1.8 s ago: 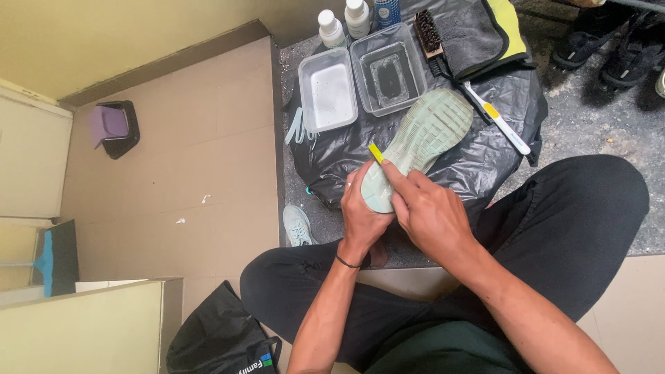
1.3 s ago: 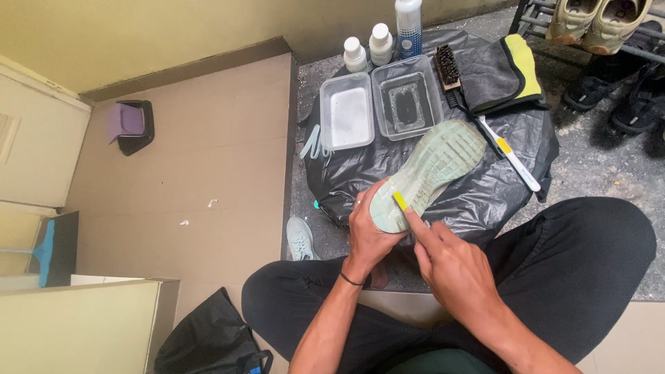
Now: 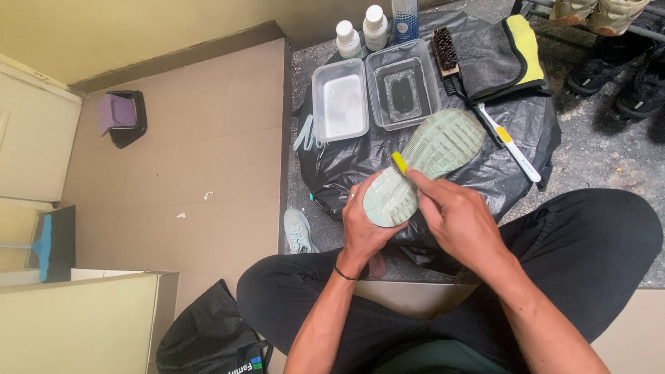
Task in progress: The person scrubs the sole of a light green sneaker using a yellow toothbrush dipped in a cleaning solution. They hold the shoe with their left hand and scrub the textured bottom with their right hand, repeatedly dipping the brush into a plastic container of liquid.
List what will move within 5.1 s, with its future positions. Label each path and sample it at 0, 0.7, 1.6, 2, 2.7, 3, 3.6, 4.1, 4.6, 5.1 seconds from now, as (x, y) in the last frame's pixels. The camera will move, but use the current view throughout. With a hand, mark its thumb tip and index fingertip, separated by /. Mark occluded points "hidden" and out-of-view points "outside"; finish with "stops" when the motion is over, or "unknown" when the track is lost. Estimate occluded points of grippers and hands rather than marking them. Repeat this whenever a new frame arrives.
yellow toothbrush: (405, 171) (411, 175) (397, 182) (389, 177) (387, 192) (381, 187) (385, 204) (382, 185) (404, 198) (402, 177)
left hand: (410, 223)/(376, 176) (415, 224)/(381, 175) (414, 221)/(381, 176) (407, 217)/(379, 179) (404, 215)/(378, 177) (393, 205)/(380, 175) (399, 206)/(380, 176) (410, 212)/(380, 178) (411, 219)/(380, 174) (408, 218)/(373, 172)
right hand: (423, 196)/(408, 178) (429, 192)/(412, 175) (414, 215)/(398, 190) (403, 213)/(388, 184) (405, 228)/(389, 198) (392, 228)/(383, 189) (397, 243)/(387, 209) (398, 227)/(381, 194) (421, 233)/(403, 207) (422, 207)/(405, 187)

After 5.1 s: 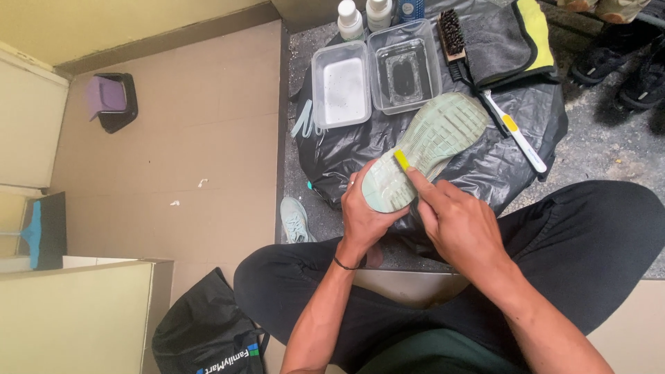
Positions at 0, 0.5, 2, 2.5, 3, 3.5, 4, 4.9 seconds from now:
light green sneaker: (424, 149) (426, 160) (424, 161) (424, 161) (424, 161) (424, 161) (424, 162) (409, 154)
yellow toothbrush: (405, 166) (448, 137) (352, 73) (373, 54) (419, 67) (424, 63) (428, 58) (410, 89)
left hand: (409, 209)/(374, 160) (403, 214)/(377, 162) (330, 173)/(336, 162) (334, 182)/(336, 184) (341, 176)/(347, 161) (401, 227)/(366, 156) (405, 209)/(373, 162) (362, 171)/(352, 123)
right hand: (426, 198)/(408, 176) (450, 151)/(440, 123) (356, 70)/(354, 74) (374, 55)/(372, 48) (427, 66)/(420, 66) (441, 64)/(445, 67) (433, 65)/(432, 57) (411, 83)/(416, 88)

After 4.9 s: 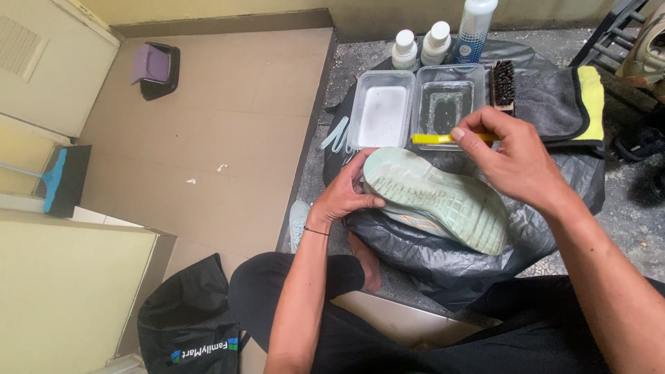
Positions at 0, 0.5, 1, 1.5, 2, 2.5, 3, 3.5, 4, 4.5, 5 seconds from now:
light green sneaker: (436, 198) (438, 202) (445, 215) (447, 219) (444, 221) (444, 223) (446, 231) (448, 235) (450, 236) (447, 233) (447, 227)
yellow toothbrush: (453, 138) (433, 160) (435, 167) (427, 168) (420, 170) (412, 172) (407, 184) (400, 189) (408, 189) (416, 184) (426, 176)
left hand: (386, 204)/(386, 155) (398, 214)/(392, 151) (411, 231)/(407, 178) (411, 235)/(408, 184) (408, 236)/(407, 189) (406, 233)/(407, 191) (405, 237)/(406, 199) (397, 230)/(396, 198) (403, 234)/(401, 199) (408, 238)/(407, 193) (410, 238)/(410, 189)
right hand: (455, 133)/(459, 139) (406, 166)/(429, 164) (412, 174)/(430, 175) (405, 181)/(423, 180) (396, 184)/(415, 183) (389, 190)/(407, 186) (383, 201)/(401, 198) (374, 209)/(396, 203) (382, 209)/(402, 206) (391, 202)/(412, 198) (401, 193)/(421, 190)

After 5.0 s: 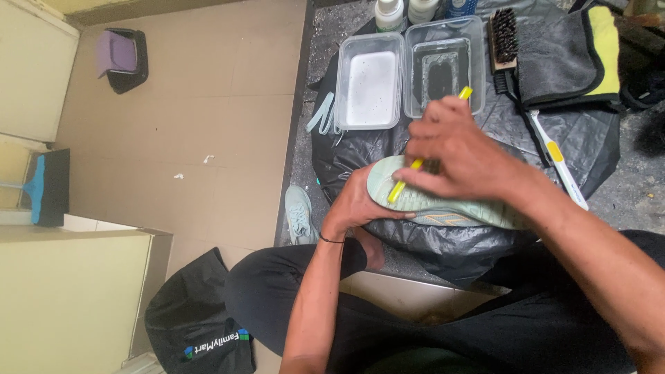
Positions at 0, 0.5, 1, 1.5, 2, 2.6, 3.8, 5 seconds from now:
yellow toothbrush: (423, 155) (426, 150) (427, 146) (424, 158) (421, 165) (438, 147) (435, 167) (450, 153)
right hand: (397, 177)/(419, 171) (402, 171)/(424, 164) (404, 164)/(428, 157) (398, 180)/(420, 174) (396, 190)/(419, 183) (412, 164)/(433, 161) (408, 192)/(431, 186) (422, 172)/(443, 170)

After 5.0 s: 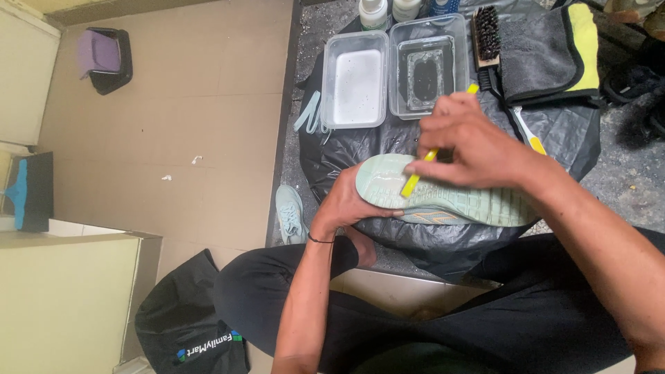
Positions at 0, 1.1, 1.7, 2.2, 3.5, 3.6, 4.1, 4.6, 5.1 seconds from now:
light green sneaker: (445, 194) (445, 194) (445, 197) (446, 194) (446, 194) (446, 209) (445, 199) stops
yellow toothbrush: (434, 151) (442, 147) (443, 153) (445, 146) (441, 143) (426, 170) (435, 152) (447, 146) (443, 146)
right hand: (408, 170)/(428, 167) (415, 171)/(435, 163) (416, 181)/(434, 173) (426, 177)/(432, 162) (417, 174)/(428, 156) (403, 204)/(414, 187) (410, 185)/(422, 170) (424, 178)/(433, 165) (417, 170)/(435, 161)

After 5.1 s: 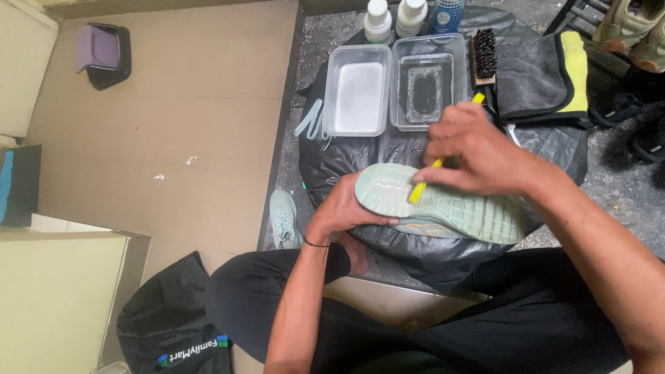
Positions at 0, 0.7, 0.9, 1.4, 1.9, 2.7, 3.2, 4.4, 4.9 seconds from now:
light green sneaker: (442, 205) (440, 224) (441, 213) (439, 208) (440, 207) (438, 207) (437, 207) (435, 220) (439, 221)
yellow toothbrush: (442, 158) (413, 188) (421, 169) (418, 159) (413, 156) (399, 154) (398, 150) (395, 181) (407, 183)
left hand: (395, 230)/(392, 174) (389, 229)/(387, 177) (396, 232)/(393, 178) (396, 231)/(392, 176) (396, 228)/(392, 178) (397, 228)/(392, 184) (394, 228)/(390, 189) (391, 225)/(388, 182) (395, 226)/(393, 180)
right hand: (416, 180)/(433, 172) (389, 218)/(409, 204) (394, 194)/(411, 184) (391, 181)/(410, 172) (389, 177)/(410, 167) (374, 175)/(397, 167) (375, 170)/(394, 160) (370, 206)/(393, 196) (381, 209)/(401, 200)

